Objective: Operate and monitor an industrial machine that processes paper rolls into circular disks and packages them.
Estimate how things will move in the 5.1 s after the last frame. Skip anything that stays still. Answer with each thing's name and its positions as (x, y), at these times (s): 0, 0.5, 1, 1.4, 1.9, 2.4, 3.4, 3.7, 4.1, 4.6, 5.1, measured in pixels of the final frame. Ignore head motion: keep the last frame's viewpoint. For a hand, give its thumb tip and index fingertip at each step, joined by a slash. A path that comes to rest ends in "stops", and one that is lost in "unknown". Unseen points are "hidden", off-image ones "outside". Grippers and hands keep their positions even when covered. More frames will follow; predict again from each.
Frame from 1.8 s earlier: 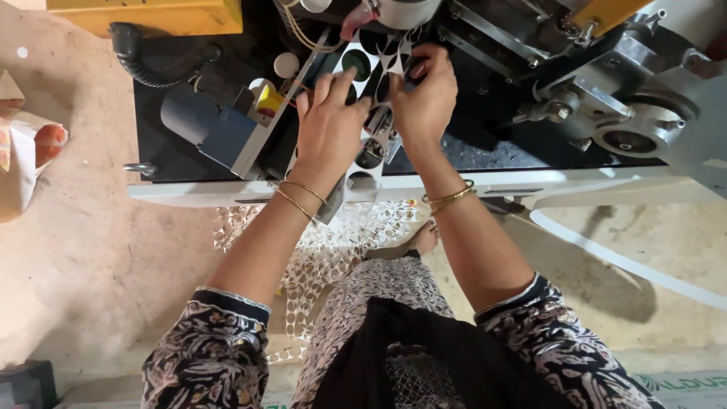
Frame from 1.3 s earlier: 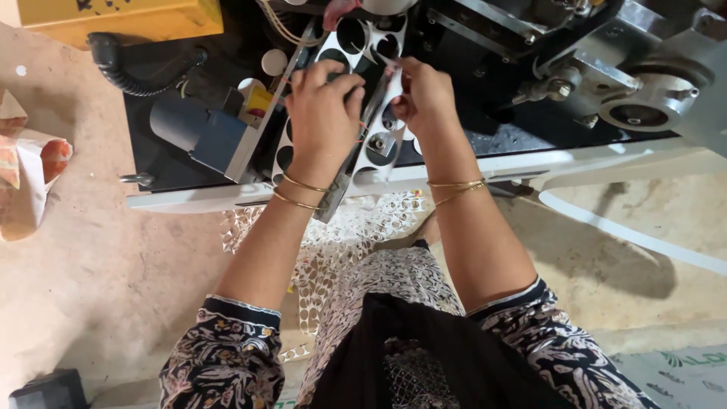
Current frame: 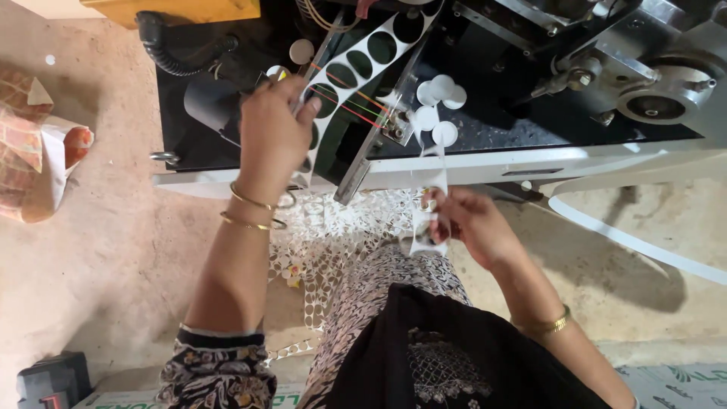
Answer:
short white paper strip with punched holes: (429, 193) (351, 266) (236, 288) hidden hidden hidden hidden hidden hidden hidden hidden
long white paper strip with punched holes: (350, 70) (335, 95) (341, 100) (359, 94) (374, 89) (329, 106) (422, 105) (428, 83) (473, 42) (461, 57) (466, 58)
left hand: (317, 96)/(306, 79) (316, 301)/(318, 285) (263, 244)/(259, 228) (326, 202)/(307, 196) (347, 221)/(339, 216) (269, 252)/(271, 257) (304, 181)/(303, 159) (360, 81)/(371, 62) (339, 120)/(350, 90) (327, 138)/(329, 130) (338, 122)/(331, 123)
right hand: (441, 193)/(425, 201) (387, 273)/(376, 270) (301, 202)/(294, 198) (302, 199)/(296, 198) (316, 207)/(298, 199) (283, 238)/(277, 246) (298, 198)/(284, 128) (402, 114)/(383, 34) (393, 82)/(371, 55) (365, 90)/(356, 90) (352, 90)/(343, 88)

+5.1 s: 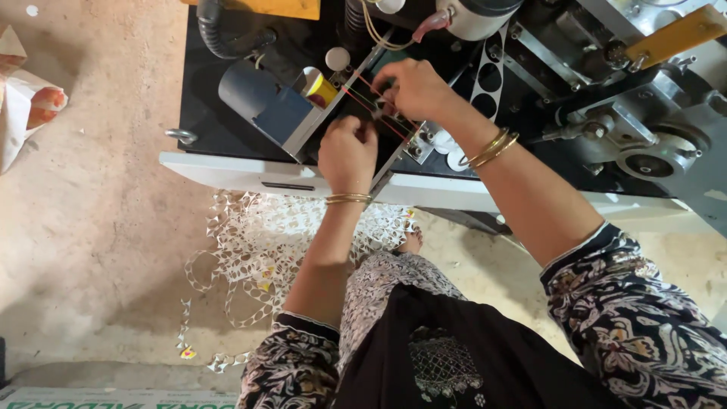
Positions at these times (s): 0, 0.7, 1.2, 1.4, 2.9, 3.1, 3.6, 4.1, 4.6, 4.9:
long white paper strip with punched holes: (486, 89) (392, 100) (407, 110) (416, 106) (400, 117) (393, 121) (402, 121) (394, 121) (392, 122) (404, 118)
left hand: (371, 122)/(364, 122) (300, 198)/(290, 196) (289, 253)/(271, 237) (337, 210)/(329, 193) (309, 207)/(306, 180) (319, 201)/(314, 184) (329, 179)/(325, 170) (336, 223)/(337, 208) (326, 181)/(323, 182) (336, 209)/(331, 193)
right hand: (385, 96)/(377, 93) (457, 126)/(469, 92) (451, 85)/(456, 90) (462, 74)/(451, 93) (440, 82)/(451, 100) (438, 85)/(453, 94) (444, 81)/(450, 88) (439, 88)/(447, 92) (353, 178)/(356, 181) (340, 170)/(333, 187)

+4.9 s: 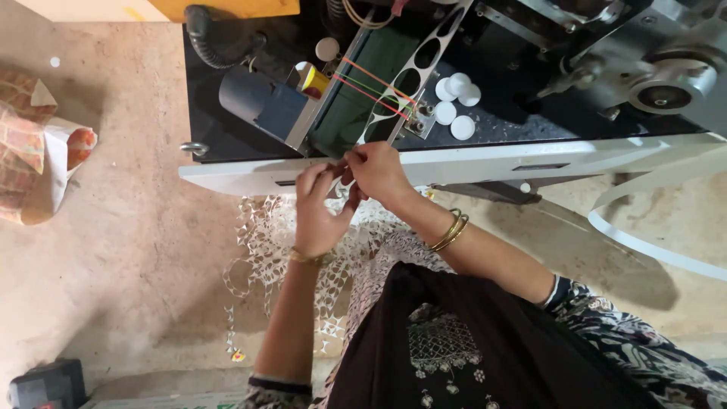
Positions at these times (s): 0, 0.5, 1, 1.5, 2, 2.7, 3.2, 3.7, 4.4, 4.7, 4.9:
long white paper strip with punched holes: (400, 89) (401, 78) (435, 40) (441, 13) (435, 27) hidden hidden hidden hidden hidden hidden
left hand: (346, 190)/(339, 174) (322, 165)/(321, 158) (426, 87)/(434, 52) (407, 74)/(420, 34) (414, 85)/(420, 73) (412, 172)/(417, 170) (549, 201)/(550, 200) (503, 87)/(507, 78) (453, 65)/(435, 45) (476, 69)/(470, 40) (507, 142)/(502, 131)
right hand: (346, 152)/(342, 170) (352, 156)/(344, 167) (447, 32)/(452, 41) (432, 14)/(427, 29) (449, 16)/(456, 20) outside outside outside (507, 182)/(502, 165) (492, 180)/(485, 166) (622, 191)/(623, 177)

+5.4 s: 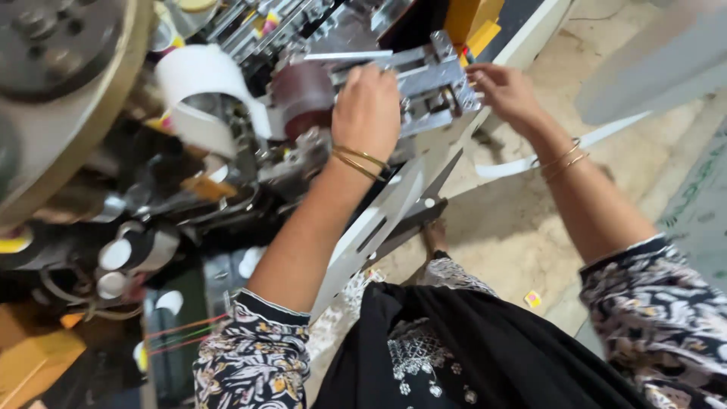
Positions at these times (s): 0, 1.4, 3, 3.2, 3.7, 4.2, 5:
flat steel guide plate with bent end: (423, 80) (514, 43) (403, 63) (399, 64) (395, 55) (397, 64) (389, 63)
plain white paper feed ribbon: (511, 168) (511, 168) (263, 61) (295, 43) (282, 36) (251, 52) (363, 95)
left hand: (388, 93)/(386, 88) (392, 91)/(395, 84) (235, 113)/(219, 102) (264, 115)/(248, 106) (252, 128)/(239, 111) (235, 117)/(229, 60) (264, 144)/(249, 138)
right hand: (477, 75)/(466, 74) (497, 43)/(512, 6) (406, 84)/(393, 56) (408, 82)/(405, 64) (412, 76)/(411, 65) (400, 85)/(389, 55) (399, 88)/(386, 56)

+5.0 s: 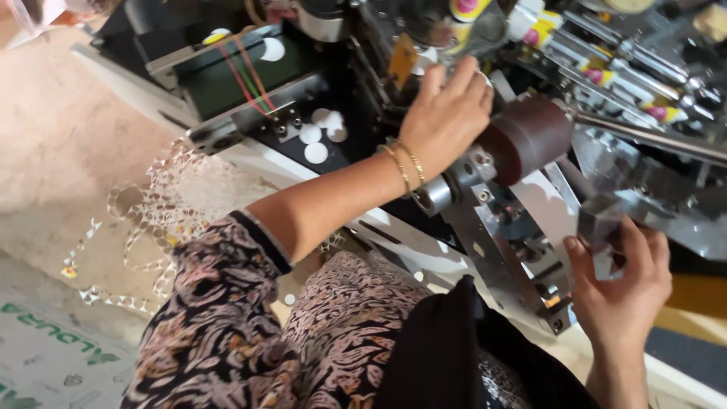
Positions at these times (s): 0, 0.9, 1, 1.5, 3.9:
flat steel guide plate with bent end: (602, 227) (637, 260) (628, 264) (664, 273) (612, 272)
plain white paper feed ribbon: (545, 199) (594, 344) (594, 344) (552, 305) (453, 324)
left hand: (474, 110)/(476, 91) (658, 296)/(693, 262) (660, 289)/(690, 267) (713, 318)/(722, 275) unknown
right hand: (573, 245)/(611, 222) (572, 334)/(617, 316) (540, 323)/(588, 300) (564, 339)/(592, 313) outside

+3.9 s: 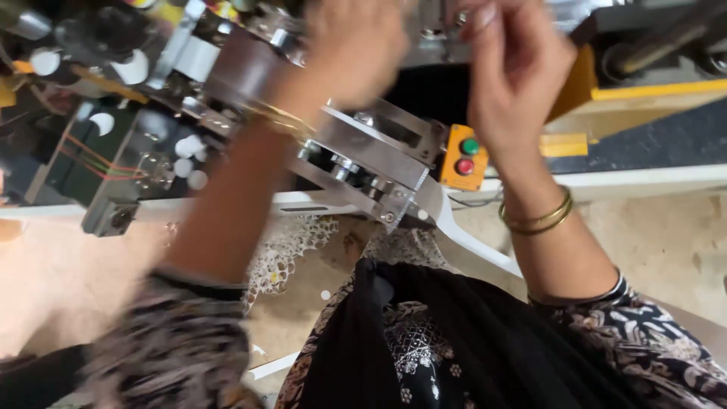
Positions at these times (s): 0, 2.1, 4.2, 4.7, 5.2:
right hand: (487, 8)/(473, 22) (215, 223)/(208, 201) unknown

